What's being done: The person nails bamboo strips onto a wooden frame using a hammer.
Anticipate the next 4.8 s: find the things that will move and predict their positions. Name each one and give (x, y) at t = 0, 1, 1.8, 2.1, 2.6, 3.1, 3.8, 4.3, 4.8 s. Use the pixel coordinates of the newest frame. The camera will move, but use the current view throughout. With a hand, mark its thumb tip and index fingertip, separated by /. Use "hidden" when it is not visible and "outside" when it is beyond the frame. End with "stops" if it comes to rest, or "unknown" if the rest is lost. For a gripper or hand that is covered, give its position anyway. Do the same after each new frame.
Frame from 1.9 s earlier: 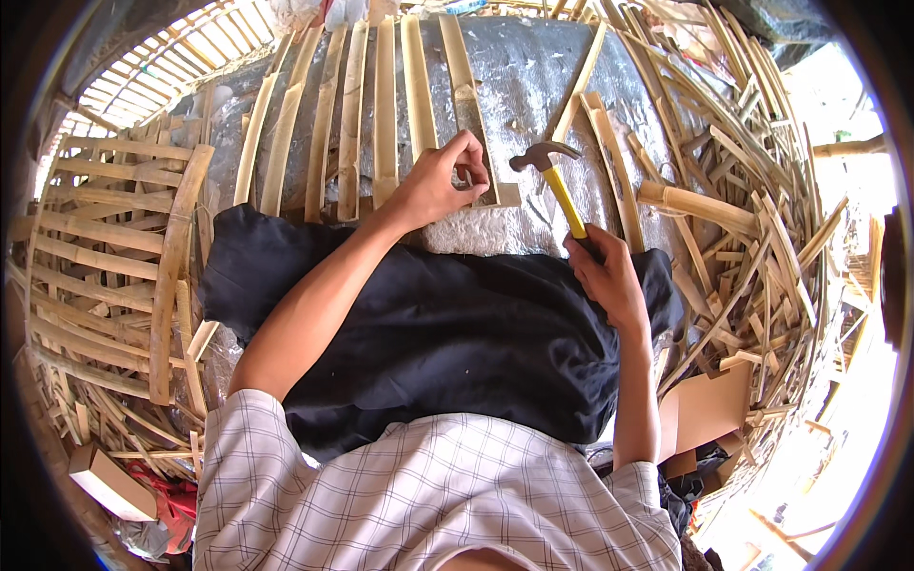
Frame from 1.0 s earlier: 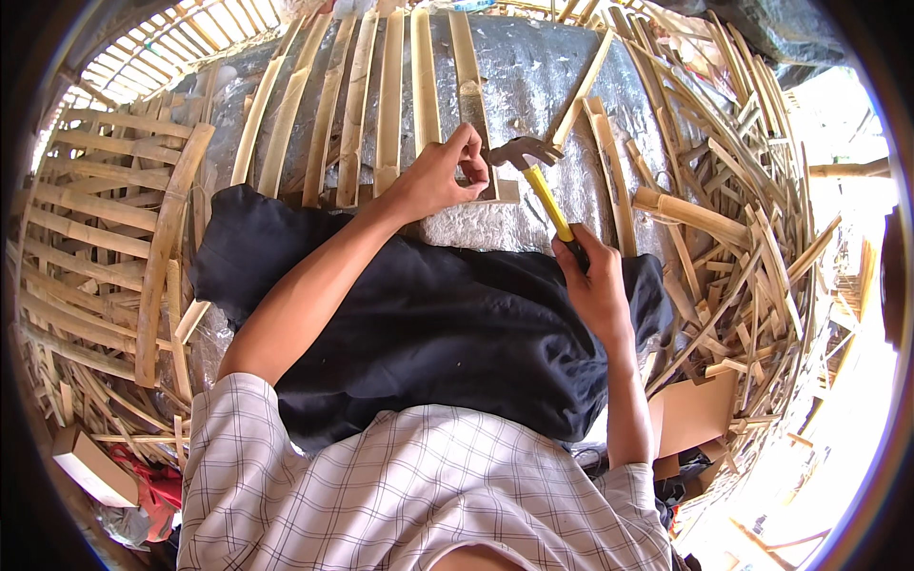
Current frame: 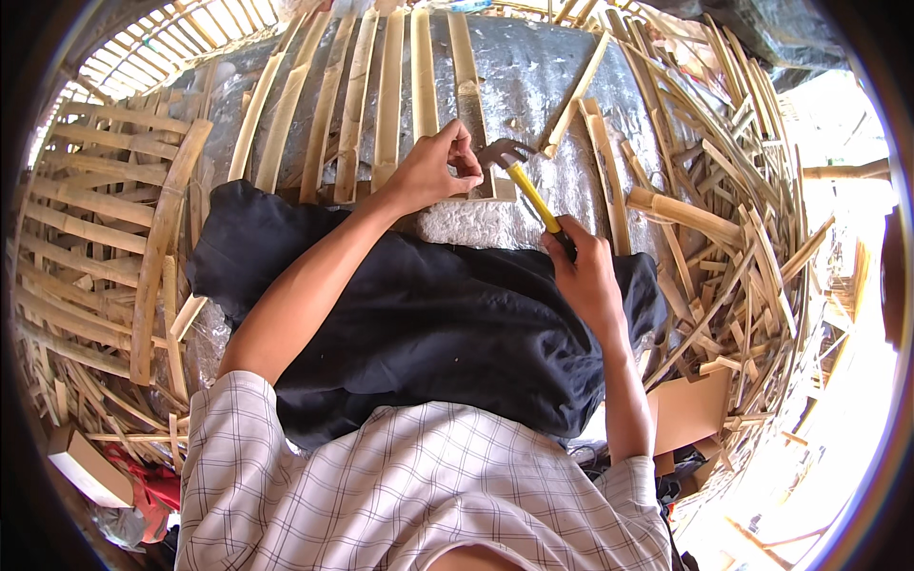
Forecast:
claw hammer with yellow handle: (530, 193) (529, 196) (530, 196) (543, 187) (530, 200) (551, 186) (544, 186) (557, 164) (542, 188)
left hand: (478, 179)/(462, 152) (479, 183)/(463, 156) (470, 156)/(482, 138) (471, 161)/(484, 143) (471, 163)/(485, 141) (471, 162)/(483, 143) stops
right hand: (549, 236)/(557, 230) (554, 237)/(565, 228) (556, 238)/(566, 230) (550, 234)/(559, 229) (546, 244)/(555, 238) (562, 237)/(573, 233) (565, 229)/(576, 227) (565, 220)/(574, 210) (561, 230)/(570, 225)

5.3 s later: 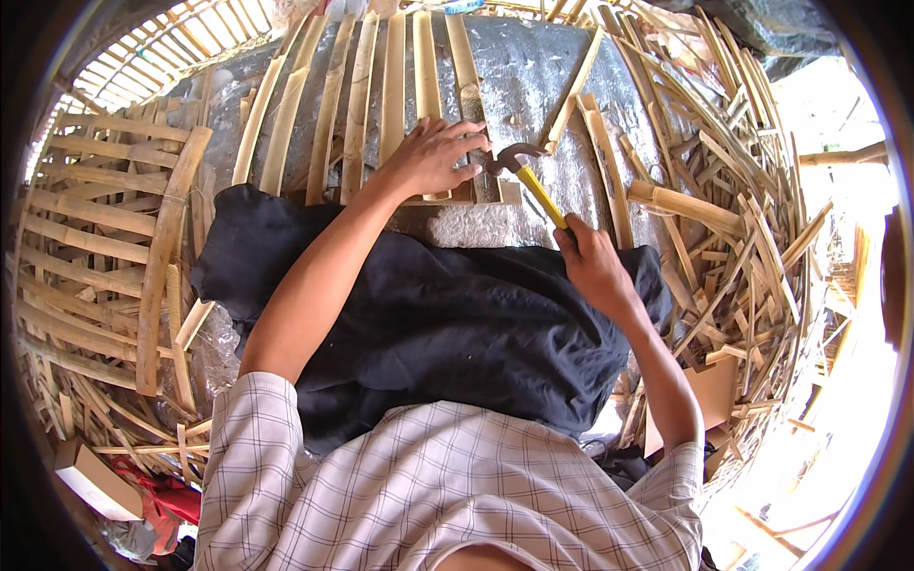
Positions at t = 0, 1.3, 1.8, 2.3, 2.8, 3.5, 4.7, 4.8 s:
left hand: (473, 167)/(482, 146) (483, 190)/(480, 179) (486, 192)/(480, 182) (487, 193)/(478, 185) (477, 194)/(482, 176) (478, 182)/(494, 140) (478, 170)/(490, 129) (478, 175)/(490, 133)

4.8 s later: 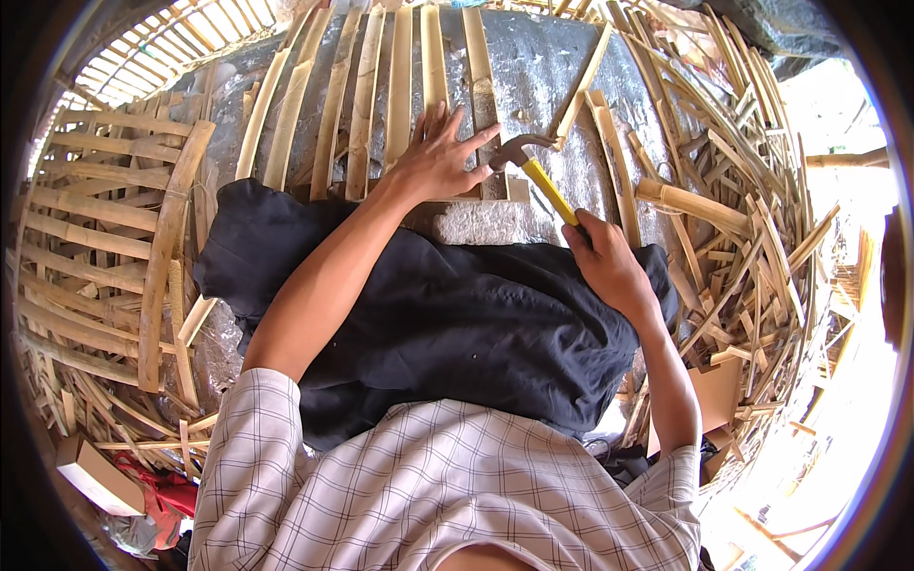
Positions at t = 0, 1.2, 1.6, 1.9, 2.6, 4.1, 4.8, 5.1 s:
claw hammer with yellow handle: (547, 188) (553, 175) (558, 175) (570, 181) (566, 180) (518, 215) (523, 238) (516, 167)
left hand: (485, 170)/(498, 127) (483, 163)/(494, 130) (481, 172)/(479, 163) (483, 174)/(476, 168) (477, 177)/(477, 169) (481, 96)/(499, 91) (478, 95)/(498, 91) (485, 94)/(496, 93)
right hand: (565, 231)/(576, 226) (571, 212)/(581, 218) (561, 205)/(560, 225) (569, 202)/(569, 222) (565, 200)/(566, 220) (533, 275)/(545, 260) (549, 292)/(554, 269) (543, 225)/(546, 205)

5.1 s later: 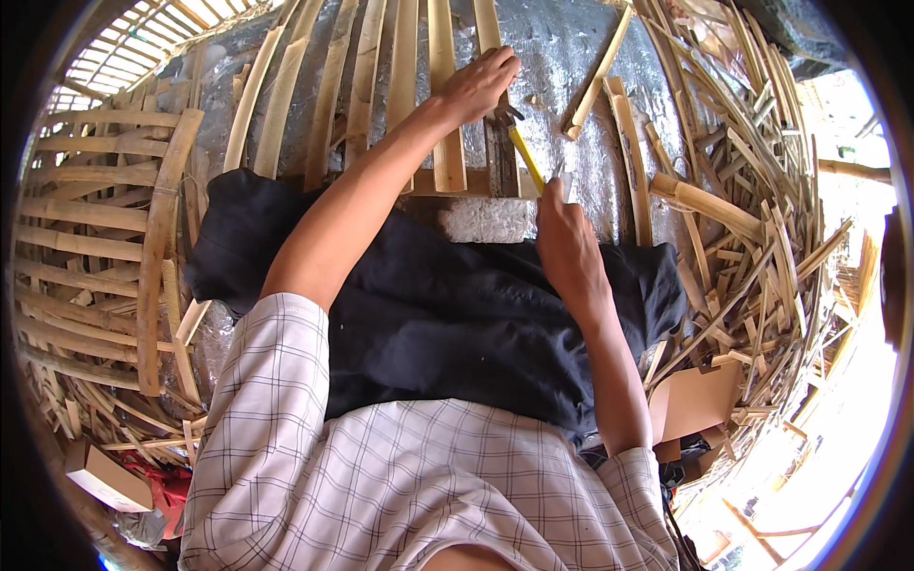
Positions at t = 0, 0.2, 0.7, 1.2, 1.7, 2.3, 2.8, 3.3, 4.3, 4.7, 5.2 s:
claw hammer with yellow handle: (527, 160) (532, 237) (525, 224) (524, 222) (521, 238) (520, 236) (517, 218) (546, 233) (537, 104) (528, 103) (540, 99)
left hand: (494, 76)/(506, 75) (488, 75)/(505, 76) (490, 79)/(507, 73) (488, 78)/(506, 76) (487, 75)/(503, 76) (481, 79)/(503, 71) (486, 86)/(512, 78) (478, 82)/(508, 81) (469, 156)/(468, 159) (477, 181)/(481, 172) (482, 177)/(487, 171)
right hand: (553, 223)/(558, 201) (558, 286)/(562, 263) (565, 259)/(565, 251) (567, 254)/(564, 247) (564, 268)/(561, 259) (560, 272)/(555, 257) (535, 259)/(542, 249) (560, 275)/(570, 249) (511, 129)/(521, 144) (493, 142)/(519, 148) (493, 143)/(522, 144)

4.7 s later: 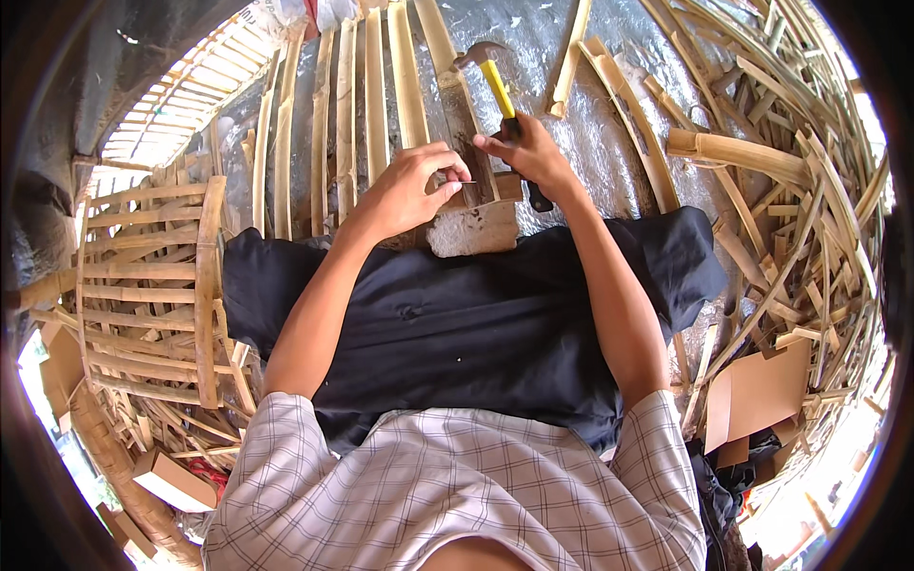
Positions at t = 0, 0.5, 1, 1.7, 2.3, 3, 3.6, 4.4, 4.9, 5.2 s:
claw hammer with yellow handle: (500, 94) (509, 87) (519, 89) stops
left hand: (457, 186)/(459, 176) (459, 181)/(463, 174) (460, 183)/(465, 175) (466, 187)/(468, 179) (473, 189)/(476, 180) (477, 188)/(474, 149) (477, 188)/(475, 149) (474, 188)/(477, 150) (476, 189)/(476, 168) (479, 190)/(472, 176)

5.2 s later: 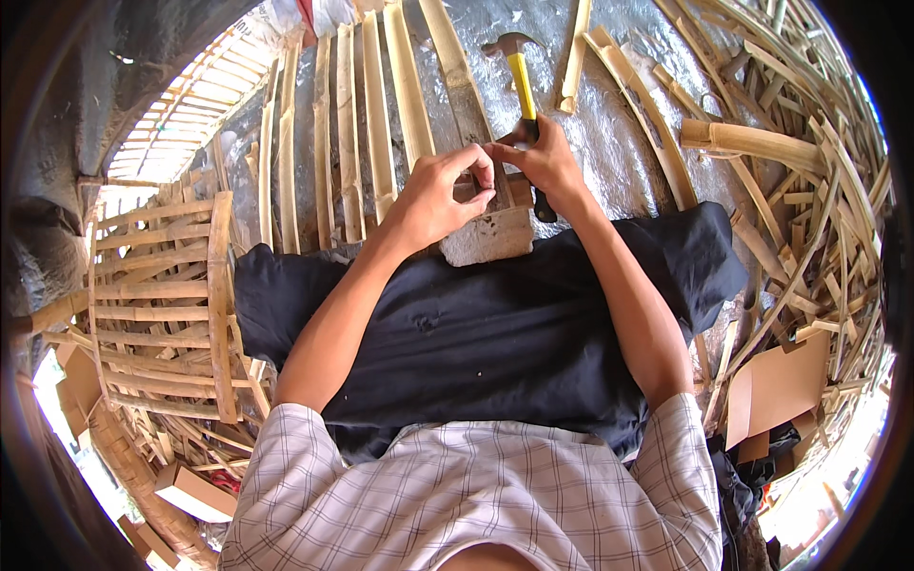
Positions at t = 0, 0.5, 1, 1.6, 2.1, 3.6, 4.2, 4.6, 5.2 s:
claw hammer with yellow handle: (523, 89) (523, 88) (525, 86) (532, 91) (559, 168) (566, 196) (571, 211) (575, 208) (559, 204)
left hand: (491, 195)/(483, 181) (491, 195)/(484, 178) (488, 191)/(475, 163) (494, 194)/(475, 161) (499, 192)/(479, 162) (490, 181)/(483, 158) (493, 126)/(461, 95) (492, 130)/(465, 97) (489, 132)/(496, 106)
right hand: (487, 149)/(523, 142) (486, 149)/(523, 143) (487, 146)/(522, 140) (502, 131)/(525, 143) (579, 208)/(595, 223) (592, 242)/(611, 231) (587, 257)/(602, 246) (588, 256)/(601, 247) (584, 256)/(600, 238)

